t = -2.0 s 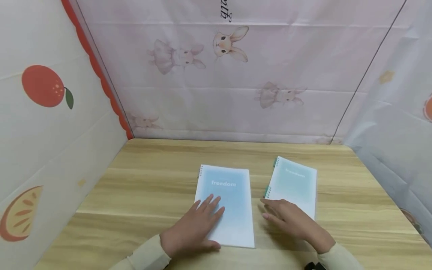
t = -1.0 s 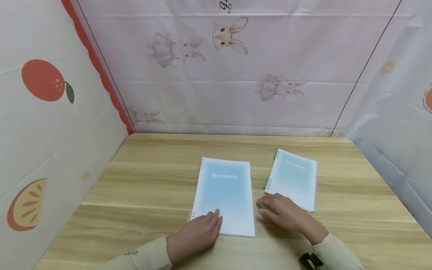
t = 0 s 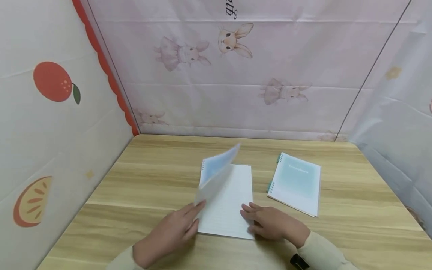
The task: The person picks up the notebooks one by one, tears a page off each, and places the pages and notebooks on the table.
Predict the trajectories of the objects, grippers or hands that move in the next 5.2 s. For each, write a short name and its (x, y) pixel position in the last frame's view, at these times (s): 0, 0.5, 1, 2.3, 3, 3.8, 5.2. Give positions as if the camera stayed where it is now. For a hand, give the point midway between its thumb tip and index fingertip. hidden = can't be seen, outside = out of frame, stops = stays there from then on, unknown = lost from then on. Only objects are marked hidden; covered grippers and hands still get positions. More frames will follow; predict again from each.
large blue spiral notebook: (224, 198) (200, 196) (199, 195) (201, 198) (203, 199) hidden hidden
left hand: (198, 211) (154, 218) (155, 222) (175, 172) (177, 175) (178, 177) (166, 165)

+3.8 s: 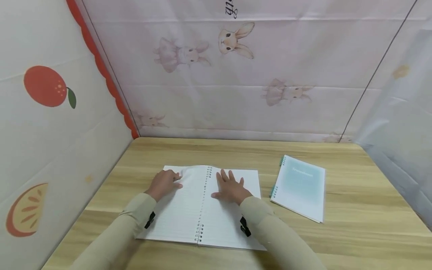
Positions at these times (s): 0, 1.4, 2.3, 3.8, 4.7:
left hand: (178, 181) (166, 169) (162, 165) (150, 228) (141, 232)

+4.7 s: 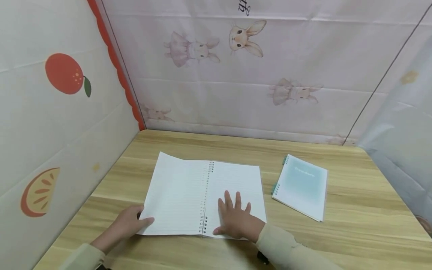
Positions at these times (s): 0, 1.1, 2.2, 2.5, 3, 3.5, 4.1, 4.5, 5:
large white notebook page: (178, 195) (173, 196) (130, 190) (127, 189) (131, 189) stops
left hand: (146, 219) (142, 215) (93, 204) (91, 204) (97, 206) unknown

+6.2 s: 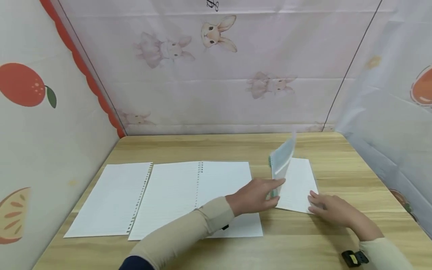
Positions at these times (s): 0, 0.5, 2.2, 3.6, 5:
small green spiral notebook: (288, 184) (282, 196) (285, 200) hidden hidden
small white notebook page: (299, 186) (299, 186) (309, 200) (307, 201) hidden
left hand: (279, 189) (258, 229) (279, 193) unknown
right hand: (304, 204) (317, 214) (317, 171) (309, 176) unknown

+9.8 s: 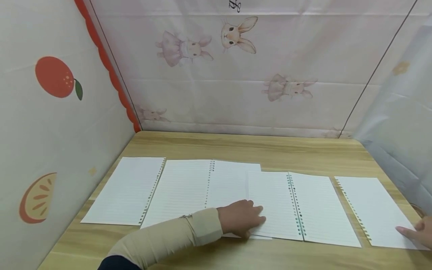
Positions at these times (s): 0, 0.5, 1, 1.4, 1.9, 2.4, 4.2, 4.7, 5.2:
small green spiral notebook: (296, 205) (296, 205) (296, 205) (296, 206) (296, 206) (296, 205) (323, 213) (332, 212) (330, 216)
left hand: (249, 227) (249, 223) (248, 223) (249, 230) (250, 229) (255, 221) (330, 202) (316, 220) (307, 238)

